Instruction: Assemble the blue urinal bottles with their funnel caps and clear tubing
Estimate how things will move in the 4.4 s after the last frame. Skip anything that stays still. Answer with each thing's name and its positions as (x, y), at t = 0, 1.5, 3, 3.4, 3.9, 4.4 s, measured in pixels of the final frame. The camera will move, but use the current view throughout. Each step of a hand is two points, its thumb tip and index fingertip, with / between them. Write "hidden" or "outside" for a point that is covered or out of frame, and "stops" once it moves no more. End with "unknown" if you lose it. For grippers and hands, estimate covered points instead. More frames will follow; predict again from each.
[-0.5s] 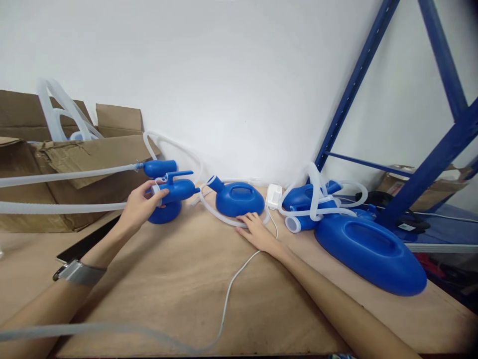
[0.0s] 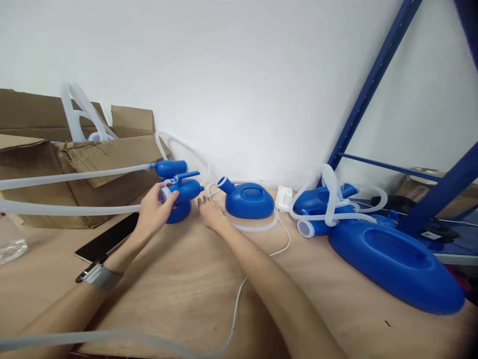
blue funnel cap with handle: (184, 189) (191, 210) (201, 228) (193, 212) (190, 208) (191, 208)
clear corrugated tube: (250, 228) (277, 227) (277, 228) (278, 226) (266, 216) (267, 216)
left hand: (178, 190)/(173, 185) (174, 204)/(175, 203) (194, 227)/(182, 222) (188, 208)/(176, 206) (182, 201)/(172, 203) (182, 201)/(173, 203)
right hand: (203, 211)/(200, 201) (225, 216)/(226, 220) (223, 224)/(222, 227) (229, 209)/(232, 212) (234, 217)/(229, 221) (241, 221)/(237, 220)

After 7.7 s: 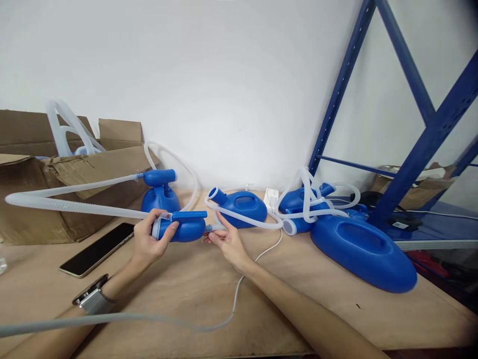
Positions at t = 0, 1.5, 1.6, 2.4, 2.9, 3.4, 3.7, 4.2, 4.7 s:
blue urinal bottle: (243, 208) (235, 217) (235, 218) (239, 220) (240, 216) (238, 209) stops
clear corrugated tube: (246, 219) (230, 224) (228, 227) (227, 211) (207, 232) (188, 231) (177, 231) (160, 232) (161, 235)
left hand: (175, 220)/(169, 219) (196, 220)/(194, 220) (198, 217)/(196, 217) (197, 156)/(191, 156) (176, 148)/(170, 158) unknown
right hand: (206, 232)/(214, 209) (231, 211)/(237, 194) (231, 213)/(237, 195) (236, 214)/(241, 197) (235, 210)/(242, 194) (233, 202)/(240, 190) stops

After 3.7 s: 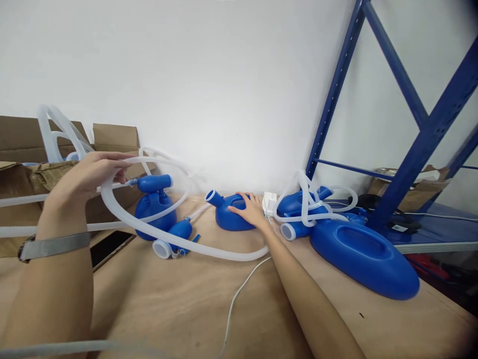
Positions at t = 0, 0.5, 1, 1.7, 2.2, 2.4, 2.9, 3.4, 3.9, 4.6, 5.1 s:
blue urinal bottle: (235, 212) (236, 212) (235, 212) (238, 217) (239, 224) stops
clear corrugated tube: (172, 239) (153, 241) (154, 245) (182, 302) (189, 343) (188, 337) (189, 337) (197, 331) (196, 325) (200, 325) (210, 306)
left hand: (136, 167)/(139, 162) (121, 167)/(126, 159) (127, 169)/(133, 162) (165, 204)/(173, 189) (214, 205)/(208, 206) (207, 213)/(209, 195) (209, 217)/(212, 198) (219, 217)/(209, 194) (220, 209)/(204, 205) (212, 216)/(206, 200) (217, 207)/(207, 206)
right hand: (229, 206)/(236, 193) (229, 206)/(235, 193) (229, 206)/(235, 193) (232, 213)/(237, 199) (231, 215)/(235, 207) (231, 216)/(235, 208) (231, 217)/(237, 211) (228, 216)/(234, 210) (226, 217)/(231, 213) (227, 217)/(229, 213) (226, 212)/(232, 210)

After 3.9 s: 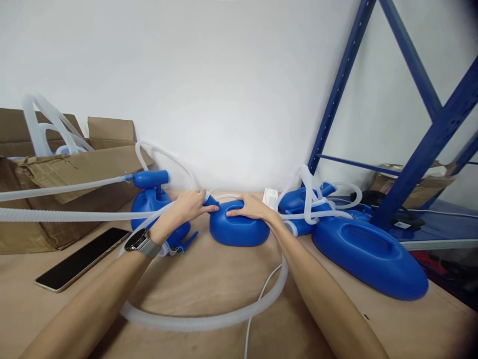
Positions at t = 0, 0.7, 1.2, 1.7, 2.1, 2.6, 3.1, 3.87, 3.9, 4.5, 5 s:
blue urinal bottle: (238, 224) (239, 225) (240, 222) (239, 222) (238, 223) (238, 224) (237, 224) (236, 225) (237, 225) (249, 195) (251, 196)
clear corrugated tube: (194, 324) (198, 322) (208, 304) (210, 303) (213, 306) (211, 314) (211, 314) (210, 314) (209, 314) (212, 279) (221, 239)
left hand: (219, 206)/(203, 201) (211, 212)/(205, 196) (217, 203)/(206, 202) (217, 203)/(201, 204) (223, 184)/(221, 188) (220, 198)/(220, 199) (218, 197)/(222, 195) (219, 196)/(219, 194) (218, 195)/(218, 192) (190, 221)/(187, 210) (193, 212)/(187, 204)
right hand: (226, 214)/(231, 209) (226, 214)/(228, 209) (226, 208)/(232, 206) (226, 209)/(231, 207) (227, 210)/(229, 185) (223, 199)/(232, 207) (218, 204)/(232, 209) (219, 201)/(235, 208) (219, 201)/(235, 207) (255, 168)/(257, 174) (258, 169)/(257, 173)

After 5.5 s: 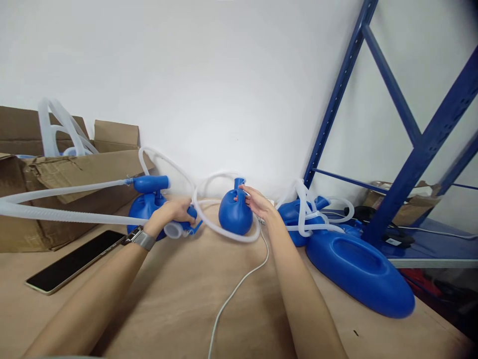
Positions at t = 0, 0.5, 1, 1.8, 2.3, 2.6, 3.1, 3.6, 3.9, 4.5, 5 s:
blue urinal bottle: (235, 211) (221, 217) (214, 205) (213, 203) (213, 213) (218, 206) stops
blue funnel cap with handle: (183, 227) (188, 217) (181, 222) stops
clear corrugated tube: (223, 232) (209, 212) (199, 191) (246, 212) stops
blue urinal bottle: (359, 270) (359, 270) (359, 270) hidden hidden (269, 258) (236, 265) (231, 274) (235, 268) (242, 270) (241, 268)
blue funnel cap with handle: (353, 228) (353, 228) (353, 228) hidden hidden hidden (303, 250) (316, 257) stops
clear corrugated tube: (303, 207) (303, 207) (303, 207) (303, 207) (282, 200) (264, 193) (223, 200) (198, 221) (203, 227) (200, 233) (187, 231)
white bottle cap: hidden hidden hidden hidden hidden (257, 192) (209, 207) (197, 211) (203, 223) (198, 229) (198, 228)
right hand: (240, 186)/(238, 188) (220, 204)/(221, 194) unknown

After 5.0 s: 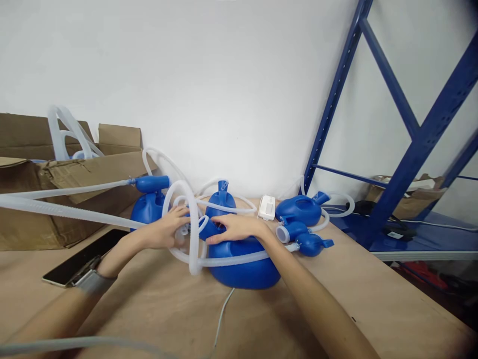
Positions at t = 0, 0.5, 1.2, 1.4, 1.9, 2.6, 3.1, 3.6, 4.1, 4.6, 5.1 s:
blue funnel cap with handle: (311, 244) (311, 244) (311, 244) (311, 244) (311, 244) (310, 252) (263, 217) (252, 211) (254, 208) (256, 202) (249, 189)
clear corrugated tube: (190, 227) (212, 228) (218, 230) (216, 230) (233, 271) (207, 235) (191, 211) (176, 243) (183, 237) (191, 207) (189, 237)
white bottle cap: (202, 224) (201, 226) (199, 249) (199, 249) (199, 249) hidden hidden hidden hidden hidden hidden
left hand: (187, 235)/(200, 219) (211, 233)/(196, 237) (197, 226)/(182, 233) (189, 231)/(170, 240) (176, 248)/(164, 259) (185, 218)/(182, 225) (240, 217)/(232, 214) (236, 213)/(227, 225) (231, 211)/(227, 219) (241, 217)/(236, 217) (247, 201)/(236, 212)
right hand: (203, 242)/(206, 233) (205, 248)/(209, 239) (206, 252)/(214, 241) (206, 252)/(210, 238) (276, 228)/(268, 218) (313, 259)/(303, 239) (247, 192)/(245, 196) (238, 193)/(241, 194) (240, 191)/(243, 192) (241, 185)/(244, 186) (237, 175)/(236, 173)

